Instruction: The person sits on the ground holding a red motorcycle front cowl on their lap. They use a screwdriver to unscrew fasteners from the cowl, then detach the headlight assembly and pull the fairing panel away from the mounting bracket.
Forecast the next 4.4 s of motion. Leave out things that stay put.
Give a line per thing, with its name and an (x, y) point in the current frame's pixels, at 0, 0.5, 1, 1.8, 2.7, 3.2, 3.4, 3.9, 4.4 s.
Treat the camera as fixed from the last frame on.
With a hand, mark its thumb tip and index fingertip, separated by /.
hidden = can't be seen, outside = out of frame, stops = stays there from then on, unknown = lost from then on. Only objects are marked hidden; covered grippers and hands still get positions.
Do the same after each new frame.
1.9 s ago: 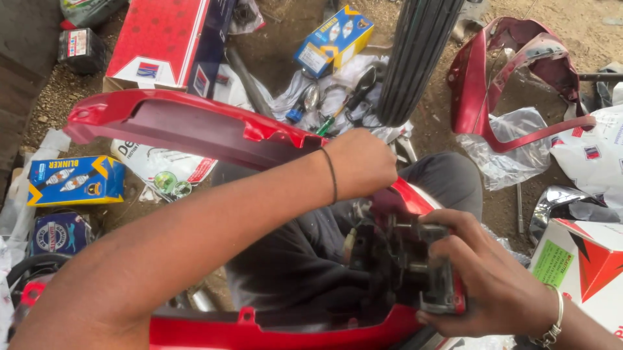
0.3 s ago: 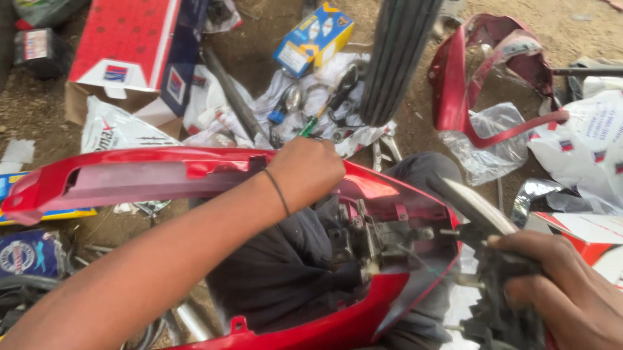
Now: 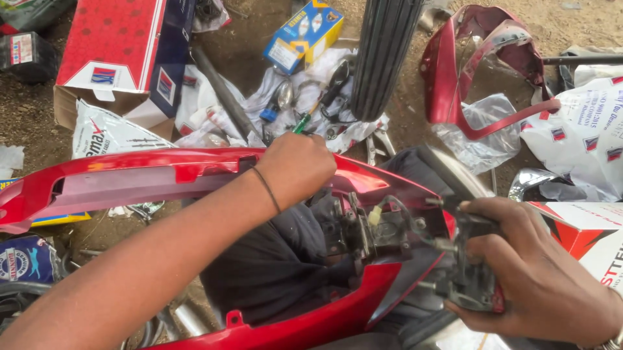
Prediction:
glossy red motorcycle cowl: (238, 165) (242, 167) (220, 159) (222, 163) (221, 150) (260, 152) (269, 146) (261, 143) (263, 137)
red and clear light assembly with black backing: (462, 261) (526, 239) (505, 257) (182, 277) (260, 238) (305, 224) (310, 210) (313, 224) (354, 221)
left hand: (314, 169)/(311, 164) (316, 172)/(318, 161) (272, 192)/(281, 188) (142, 242)/(141, 219) (214, 334)/(178, 331) (245, 169)/(261, 174) (273, 181)/(273, 166) (263, 184)/(269, 167) (321, 160)/(329, 174)
right hand: (457, 307)/(473, 244) (499, 284)/(543, 216) (456, 280)/(456, 170) (187, 302)/(144, 232) (261, 268)/(212, 216) (284, 276)/(250, 216) (279, 266)/(263, 209) (411, 214)/(425, 180) (450, 203)/(449, 185)

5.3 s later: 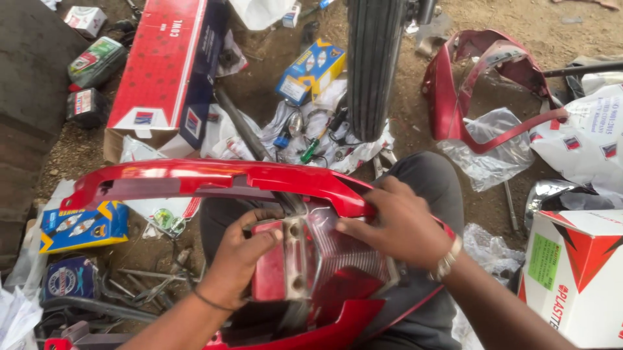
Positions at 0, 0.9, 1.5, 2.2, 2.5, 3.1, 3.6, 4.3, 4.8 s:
glossy red motorcycle cowl: (258, 177) (247, 188) (259, 180) (253, 186) (240, 170) (259, 183) (256, 186) (252, 177) (241, 181)
red and clear light assembly with black backing: (316, 258) (316, 264) (308, 252) (295, 259) (284, 252) (260, 281) (269, 283) (301, 285) (303, 281)
left hand: (276, 234)/(280, 219) (278, 235)/(281, 225) (262, 229)/(275, 220) (246, 228)/(262, 226) (230, 227)/(247, 214) (191, 252)/(209, 239) (202, 258)/(219, 243) (249, 258)/(252, 247) (262, 254)/(259, 246)
right hand: (353, 221)/(368, 203) (338, 231)/(354, 192) (362, 299)/(357, 228) (348, 327)/(332, 257) (350, 297)/(336, 244) (340, 308)/(327, 276) (327, 290)/(324, 280) (329, 274)/(310, 259) (382, 257)/(378, 227)

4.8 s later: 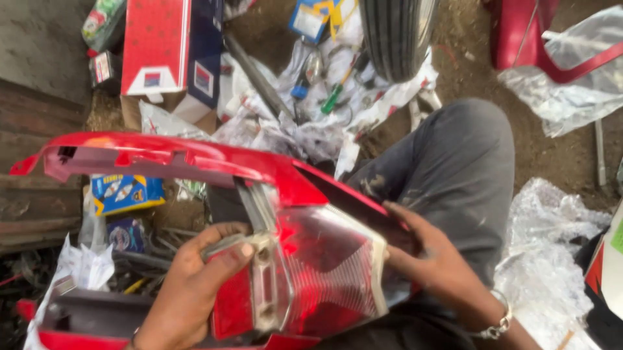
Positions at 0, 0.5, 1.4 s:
right hand: (393, 246)/(395, 204) (369, 284)/(370, 252) (361, 269)/(359, 258)

